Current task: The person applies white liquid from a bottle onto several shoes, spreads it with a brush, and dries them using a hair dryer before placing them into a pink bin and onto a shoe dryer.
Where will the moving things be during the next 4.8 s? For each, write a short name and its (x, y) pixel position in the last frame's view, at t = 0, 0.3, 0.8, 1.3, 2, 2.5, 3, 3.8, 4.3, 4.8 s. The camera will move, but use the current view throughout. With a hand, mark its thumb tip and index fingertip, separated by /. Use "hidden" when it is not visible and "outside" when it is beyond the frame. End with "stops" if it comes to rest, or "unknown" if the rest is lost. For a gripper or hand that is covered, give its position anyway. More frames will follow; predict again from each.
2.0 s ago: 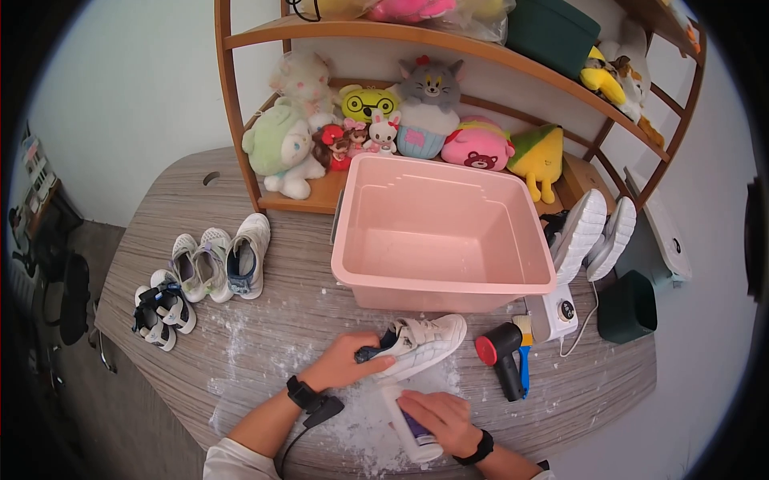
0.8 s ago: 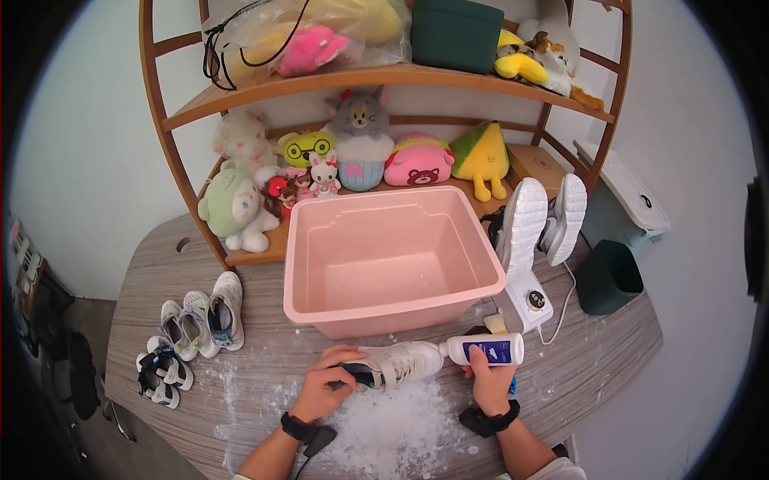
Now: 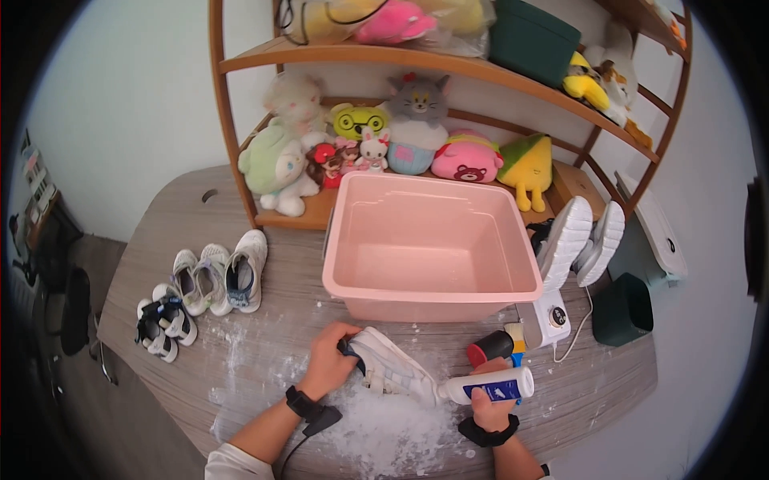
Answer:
white velcro sneaker with navy lining: (389, 366) (382, 387) (380, 404) (382, 405) (378, 409) (380, 389) (396, 385) (397, 387) (405, 372) (397, 363)
white bottle with blue label: (489, 386) (463, 400) (439, 400) (443, 394) (450, 384) (480, 389) (551, 330) (522, 330) (517, 330) (510, 327)
left hand: (354, 353)/(358, 332) (364, 358)/(372, 342) (367, 373)/(373, 357) (373, 374)/(381, 358) (362, 382)/(396, 372) (361, 361)/(373, 343) (373, 356)/(375, 338) (376, 399)/(389, 344) (378, 377)/(375, 343) (370, 364)/(356, 357)
right hand: (468, 392)/(476, 377) (437, 410)/(446, 390) (414, 409)/(424, 381) (419, 402)/(430, 377) (427, 392)/(438, 364) (452, 395)/(460, 374) (534, 340)/(555, 324) (516, 342)/(534, 318) (513, 353)/(526, 324) (501, 370)/(507, 336)

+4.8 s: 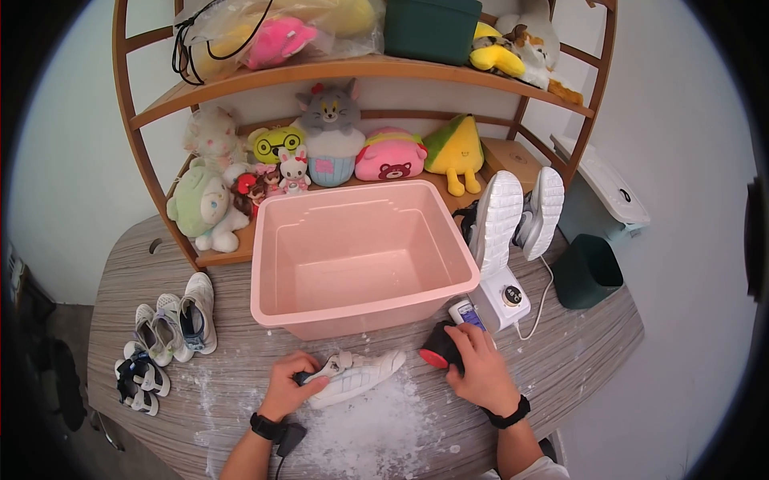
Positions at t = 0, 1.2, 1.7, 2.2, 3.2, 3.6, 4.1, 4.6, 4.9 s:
white velcro sneaker with navy lining: (352, 376) (363, 383) (371, 387) (370, 388) (369, 386) (369, 387) (368, 385) (369, 385) (364, 372)
black and red hair dryer: (442, 346) (444, 351) (441, 346) (441, 346) (440, 350) (440, 354) (439, 357) (429, 374) (434, 363)
left hand: (326, 382)/(312, 377) (343, 409)/(322, 396) (347, 423)/(327, 407) (346, 422)/(323, 406) (347, 421)/(323, 405) (346, 422)/(321, 406) (346, 420)/(321, 405) (344, 415)/(323, 404) (346, 407)/(322, 398)
right hand: (458, 364)/(455, 329) (431, 374)/(426, 348) (428, 360)/(432, 341) (430, 364)/(435, 342) (431, 369)/(433, 349) (430, 378)/(431, 353) (429, 385)/(430, 348) (423, 399)/(422, 360) (423, 389)/(427, 361)

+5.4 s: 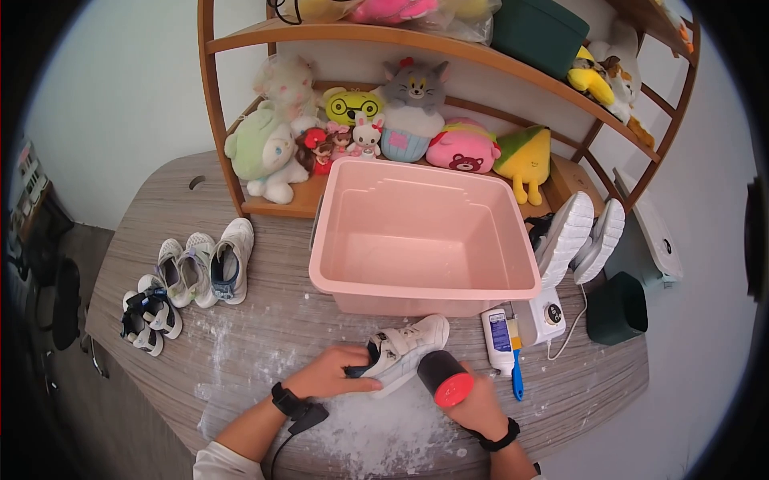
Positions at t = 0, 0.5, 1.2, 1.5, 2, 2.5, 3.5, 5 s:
white velcro sneaker with navy lining: (401, 352) (401, 352) (404, 351) (402, 352) (404, 350) (406, 348) (395, 346) (373, 377)
black and red hair dryer: (446, 379) (425, 394) (405, 409) (380, 418) (399, 410) (426, 390) (473, 343) (436, 394)
left hand: (380, 389)/(363, 374) (378, 385)/(359, 373) (376, 378)/(358, 373) (378, 379)/(360, 373) (377, 377)/(361, 371) (369, 367)/(361, 369) (355, 344)/(352, 325) (343, 353)/(351, 337)
right hand: (434, 396)/(451, 373) (420, 411)/(432, 391) (408, 426)/(419, 403) (388, 431)/(402, 413) (403, 424)/(417, 403) (427, 403)/(438, 382) (461, 360)/(470, 355) (431, 426)/(434, 402)

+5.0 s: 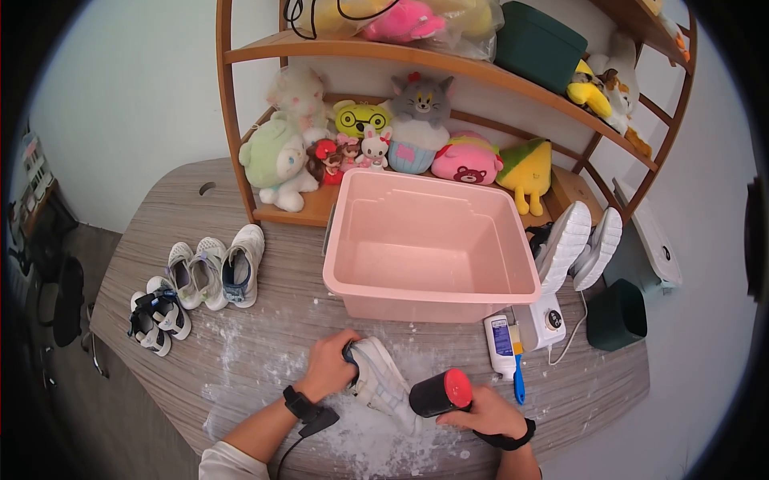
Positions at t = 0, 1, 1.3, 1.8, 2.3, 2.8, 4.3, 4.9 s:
white velcro sneaker with navy lining: (380, 379) (371, 377) (377, 375) (383, 399) (377, 408) (372, 410) (372, 405) (381, 380)
black and red hair dryer: (441, 395) (419, 382) (418, 371) (422, 362) (420, 358) (422, 359) (428, 357) (443, 347)
left hand: (351, 356)/(359, 340) (347, 348)/(350, 330) (355, 354)/(356, 334) (366, 374)/(367, 354) (366, 378)/(369, 360) (362, 376)/(377, 365) (359, 372)/(376, 359) (362, 358)/(373, 325)
right hand: (436, 425)/(439, 403) (430, 414)/(431, 375) (427, 403)/(432, 371) (429, 396)/(436, 365) (434, 395)/(444, 363) (448, 381)/(446, 359) (451, 382)/(452, 358) (460, 381)/(467, 349)

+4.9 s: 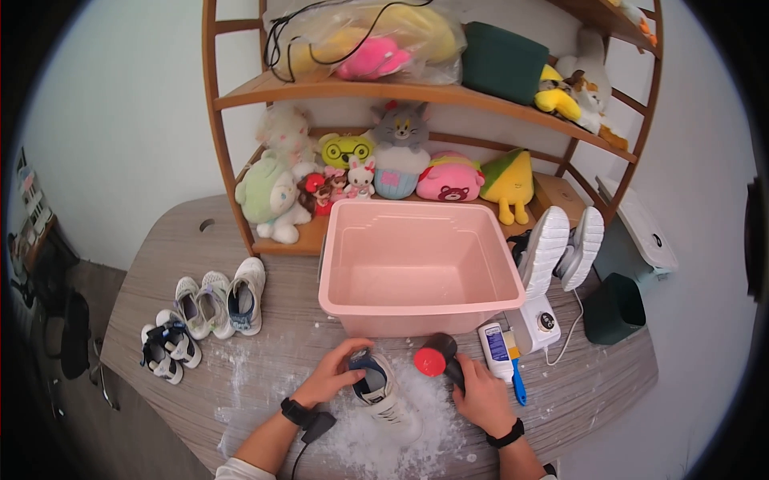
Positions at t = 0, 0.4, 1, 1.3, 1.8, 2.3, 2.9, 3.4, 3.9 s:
white velcro sneaker with navy lining: (383, 394) (393, 393) (395, 392) (403, 401) stops
gray sneaker with white sole: (543, 251) (543, 251) (543, 251) (543, 251) (543, 251) (543, 251) (546, 252) (554, 226) (477, 244)
gray sneaker with white sole: (582, 248) (582, 248) (582, 248) (582, 248) (582, 248) (581, 249) (594, 231) (601, 227) (574, 253)
left hand: (362, 373)/(370, 341) (372, 404)/(377, 351) (381, 407)/(371, 363) (395, 434)/(381, 395) (430, 408)/(420, 370) (543, 266)/(526, 221) (547, 271)/(535, 233) (556, 247)/(547, 211) (485, 265)/(466, 232)
right hand: (458, 388)/(461, 357) (451, 384)/(466, 370) (455, 387)/(476, 372) (457, 387)/(475, 373) (547, 341)/(561, 326) (559, 281)/(582, 269) (582, 263)/(601, 249) (581, 273)/(600, 241) (598, 283)/(559, 247)

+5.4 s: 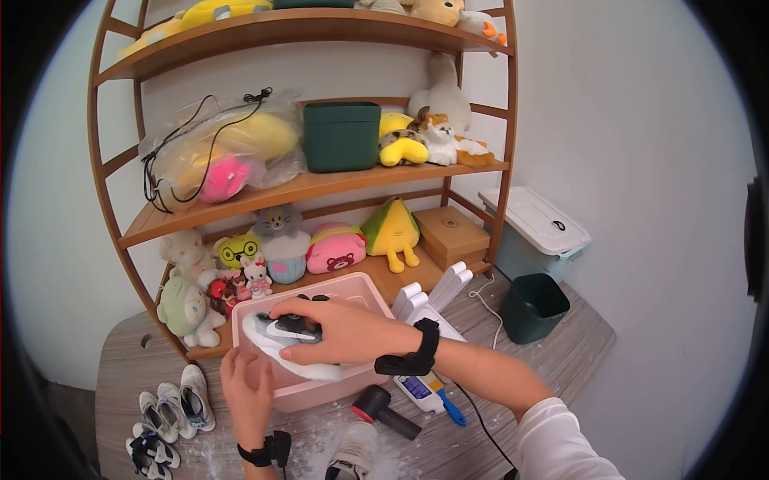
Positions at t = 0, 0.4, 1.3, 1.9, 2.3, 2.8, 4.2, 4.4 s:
gray sneaker with white sole: (308, 302) (297, 313) (276, 372) stops
gray sneaker with white sole: (288, 344) (289, 348) (307, 367) stops
left hand: (264, 368)/(252, 361) (263, 368)/(259, 371) (251, 364)/(241, 350) (261, 371)/(250, 358) (258, 373)/(253, 362) (259, 371)/(251, 361) (263, 438)/(254, 431) (317, 479)/(305, 467)
right hand: (290, 357)/(278, 314) (282, 354)/(275, 324) (255, 360)/(258, 351) (260, 357)/(278, 344) (269, 356)/(280, 352) (269, 355)/(286, 351) (388, 431)/(394, 407) (390, 430)/(394, 409)

